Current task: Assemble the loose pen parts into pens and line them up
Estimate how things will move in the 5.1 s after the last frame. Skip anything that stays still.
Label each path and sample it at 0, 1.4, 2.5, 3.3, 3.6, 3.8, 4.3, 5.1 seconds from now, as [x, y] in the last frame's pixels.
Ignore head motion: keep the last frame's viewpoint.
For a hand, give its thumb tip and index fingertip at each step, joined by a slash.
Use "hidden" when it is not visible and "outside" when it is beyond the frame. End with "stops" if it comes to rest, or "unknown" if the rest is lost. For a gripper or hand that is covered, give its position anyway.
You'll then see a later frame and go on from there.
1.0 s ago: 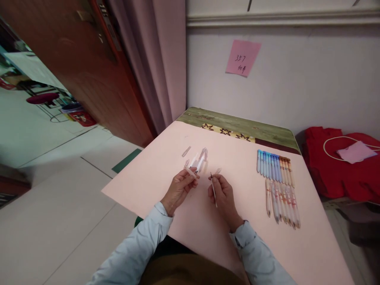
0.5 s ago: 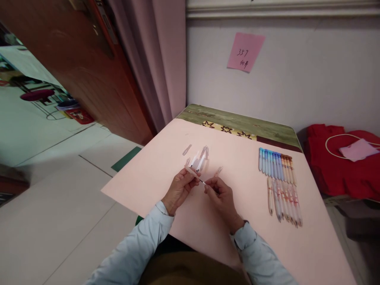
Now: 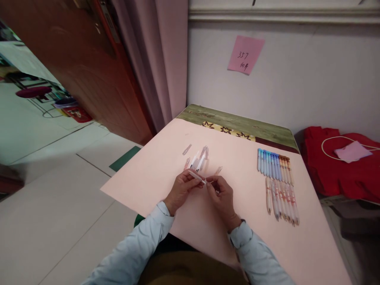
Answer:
translucent pink pen front barrel: [195, 175] [188, 172] [174, 167] [185, 171] [190, 174] [189, 174] stops
thin white pen refill: [209, 184] [197, 180] [185, 169] [195, 176] hidden hidden hidden hidden
translucent pink pen rear barrel: [218, 171] [218, 171] [219, 173] [210, 183] [208, 181] stops
left hand: [200, 179]/[200, 177] [193, 176]/[195, 175] [179, 167]/[181, 167] [190, 173]/[191, 172] [194, 177]/[194, 176] [192, 176]/[193, 175] stops
right hand: [209, 183]/[208, 180] [204, 188]/[202, 189] [223, 176]/[221, 174] [208, 183]/[206, 180] [208, 184]/[208, 178] [207, 185]/[209, 183] [205, 186]/[209, 179] [204, 186]/[207, 181]

